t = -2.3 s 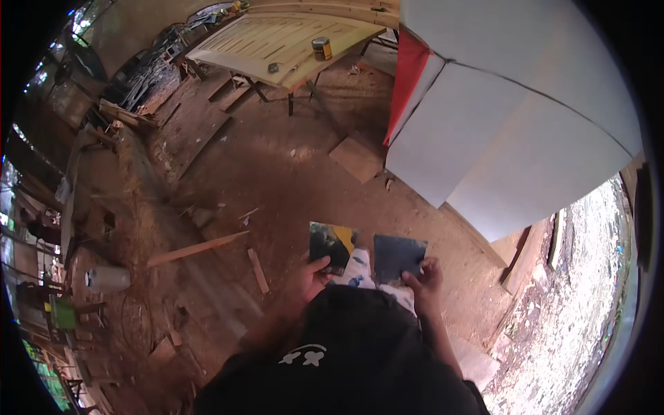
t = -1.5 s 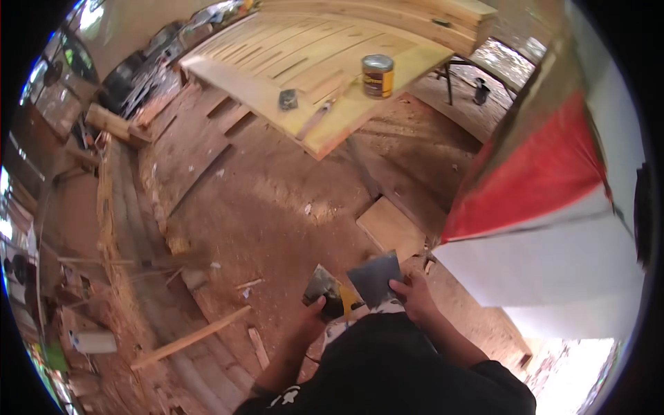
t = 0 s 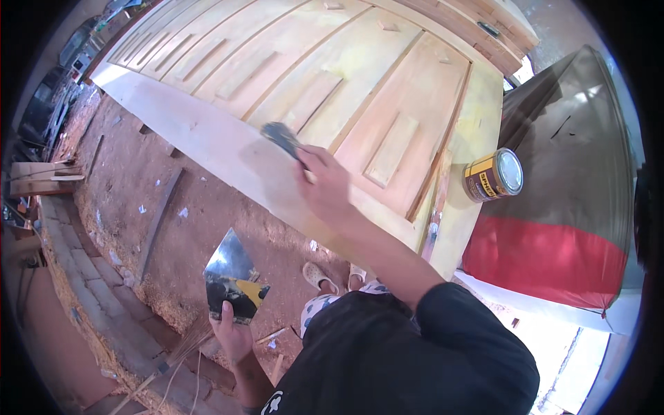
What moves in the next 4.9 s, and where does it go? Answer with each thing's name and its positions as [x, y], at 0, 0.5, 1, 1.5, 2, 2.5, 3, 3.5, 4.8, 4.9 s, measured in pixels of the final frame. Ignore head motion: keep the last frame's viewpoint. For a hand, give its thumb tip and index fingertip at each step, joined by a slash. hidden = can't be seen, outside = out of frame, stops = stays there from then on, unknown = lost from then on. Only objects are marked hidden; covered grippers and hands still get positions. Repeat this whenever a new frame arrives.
metal scraper smeared with yellow putty: [234, 298] [244, 292] [245, 293] [227, 323] [232, 329] [276, 303] [333, 364] [371, 351] [439, 296] [441, 295]
dark blue-grey metal scraper: [230, 259] [239, 251] [245, 250] [215, 285] [221, 294] [275, 263] [323, 329] [358, 316] [467, 255] [467, 255]
small dark putty-stained scraper: [280, 138] [241, 134] stops
long knife-like tool with reddish handle: [437, 207] [437, 207] [430, 221] [299, 185] [260, 167] stops
brown and yellow tin can: [493, 175] [493, 175] [493, 175] [493, 175] [493, 175] [498, 173] [524, 116] stops
left hand: [225, 303]/[222, 288] [235, 297]/[229, 278] [234, 300]/[227, 280] [218, 333]/[211, 315] [225, 336]/[217, 320] [270, 312]/[260, 292] [335, 376]/[318, 362] [369, 366]/[352, 353] [438, 314]/[430, 300] [439, 315]/[432, 301]
right hand: [297, 164]/[299, 151] [401, 223]/[418, 200] [423, 233]/[435, 226] [301, 204]/[311, 190] [292, 199]/[304, 175] [480, 183]/[516, 173] [513, 111]/[535, 108] [508, 120]/[536, 122] [485, 240]/[472, 234] [484, 240]/[471, 235]

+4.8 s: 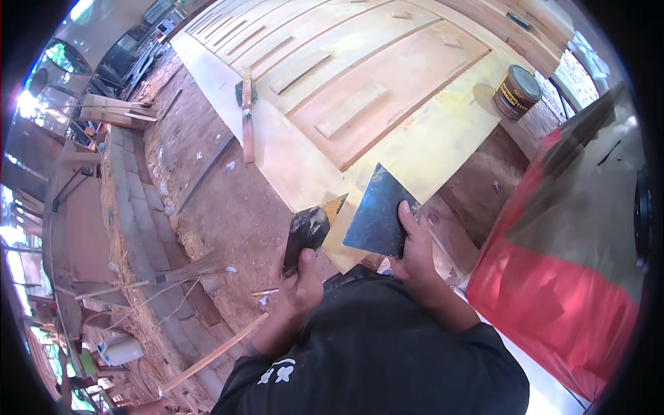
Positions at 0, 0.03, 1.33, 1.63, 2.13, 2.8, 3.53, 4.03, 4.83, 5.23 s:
metal scraper smeared with yellow putty: [311, 230] [313, 230] [310, 217] [319, 253] [339, 240] [336, 236] [329, 239] [362, 249] [351, 131] [372, 123]
dark blue-grey metal scraper: [380, 213] [381, 213] [391, 217] [388, 217] [398, 216] [400, 216] [404, 221] [415, 225] [463, 180] [453, 127]
left hand: [302, 249]/[298, 228] [304, 250]/[300, 230] [316, 237]/[305, 212] [331, 255]/[322, 229] [343, 265]/[345, 239] [306, 260]/[342, 237] [321, 264]/[338, 238] [348, 272]/[365, 245] [381, 130]/[389, 125] [387, 112]/[389, 106]
right hand: [407, 202]/[395, 193] [407, 202]/[394, 194] [414, 209]/[399, 198] [413, 205]/[402, 199] [422, 205]/[409, 199] [417, 215]/[410, 206] [426, 211]/[412, 201] [435, 218]/[426, 210] [483, 175]/[474, 167] [465, 115]/[457, 115]

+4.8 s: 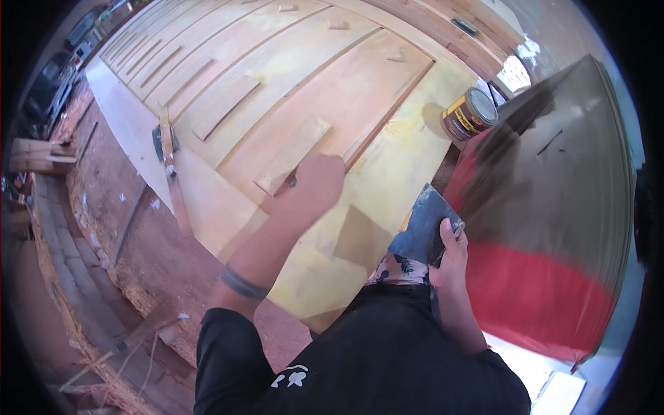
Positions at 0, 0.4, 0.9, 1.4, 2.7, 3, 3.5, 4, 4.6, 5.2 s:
metal scraper smeared with yellow putty: [292, 179] [315, 169] [346, 156] [373, 155] [363, 151] [373, 170] [329, 139] [318, 150] [323, 134] [326, 129]
dark blue-grey metal scraper: [425, 226] [402, 159] [402, 150] [393, 145] [388, 150] [386, 141] [401, 146] stops
left hand: [326, 176]/[333, 167] [332, 156]/[333, 145] [338, 166]/[340, 152] [368, 178]/[386, 151] [361, 176]/[376, 147] [369, 192]/[383, 171] [326, 155]/[324, 140] [334, 159]/[331, 142] [330, 155]/[328, 141] [327, 148]/[325, 134]
right hand: [446, 220]/[435, 210] [416, 146]/[406, 144] [414, 137]/[403, 139] [400, 134]/[390, 139] [391, 137]/[381, 144] [391, 128]/[382, 134] [412, 136]/[403, 136] stops

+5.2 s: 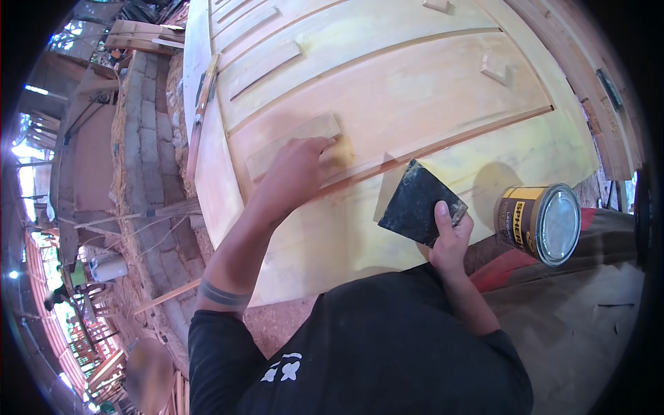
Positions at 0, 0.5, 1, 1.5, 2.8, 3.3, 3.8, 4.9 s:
metal scraper smeared with yellow putty: [332, 138] [343, 185] [308, 168] [325, 140] hidden hidden hidden [324, 161]
left hand: [316, 162]/[332, 142] [323, 190]/[346, 177] [320, 183]/[335, 162] [310, 158]/[325, 142] [319, 176]/[339, 166] [329, 188]/[345, 179] [313, 184]/[305, 161] [305, 181]/[321, 168]
right hand: [441, 203]/[430, 194] [440, 203]/[429, 194] [441, 203]/[429, 196] [442, 201]/[430, 194] [442, 200]/[431, 193] [426, 202]/[414, 195] [433, 199]/[428, 206] [445, 203]/[440, 194]

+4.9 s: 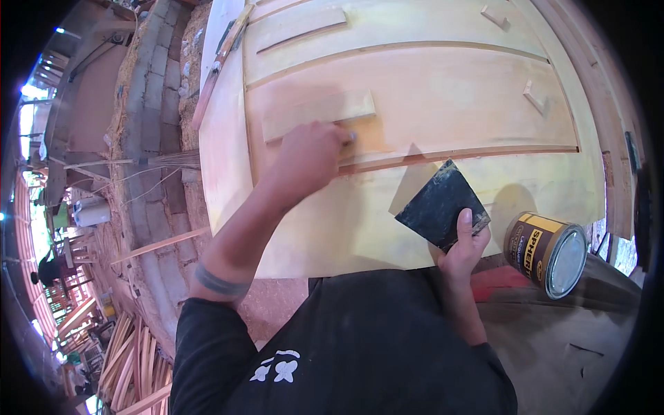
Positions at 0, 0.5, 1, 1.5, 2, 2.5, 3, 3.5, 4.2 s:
metal scraper smeared with yellow putty: [349, 137] [322, 127] [311, 132] [300, 138] [289, 143] [304, 129] [294, 141] [293, 178] hidden
left hand: [324, 153]/[344, 143] [304, 148]/[322, 134] [297, 141]/[318, 125] [304, 160]/[325, 148] [290, 161]/[307, 140] [277, 143]/[301, 129] [274, 163]/[297, 144] [288, 191]/[307, 173] [278, 174]/[303, 158]

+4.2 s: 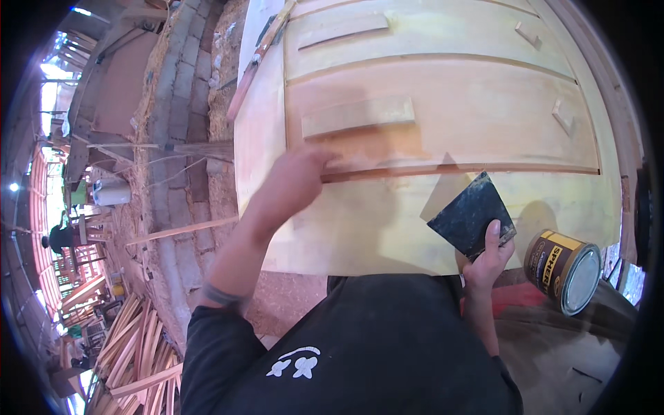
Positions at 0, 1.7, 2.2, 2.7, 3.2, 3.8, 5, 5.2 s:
metal scraper smeared with yellow putty: hidden [371, 204] [316, 133] [325, 156] [326, 145] [332, 188] [378, 196] [374, 205]
dark blue-grey metal scraper: [472, 217] [464, 196] [448, 201] [451, 204] [447, 201] [448, 204] [432, 181] [439, 191]
left hand: [316, 170]/[341, 157] [359, 230]/[390, 213] [296, 148]/[316, 136] [311, 174]/[327, 150] [301, 158]/[323, 142] [314, 198]/[332, 180] [370, 210]/[388, 186] [359, 215]/[383, 192]
right hand: [496, 221]/[491, 210] [491, 201]/[486, 192] [475, 203]/[467, 193] [476, 209]/[465, 197] [473, 206]/[463, 194] [474, 207]/[464, 196] [464, 182]/[448, 171] [472, 192]/[455, 178]

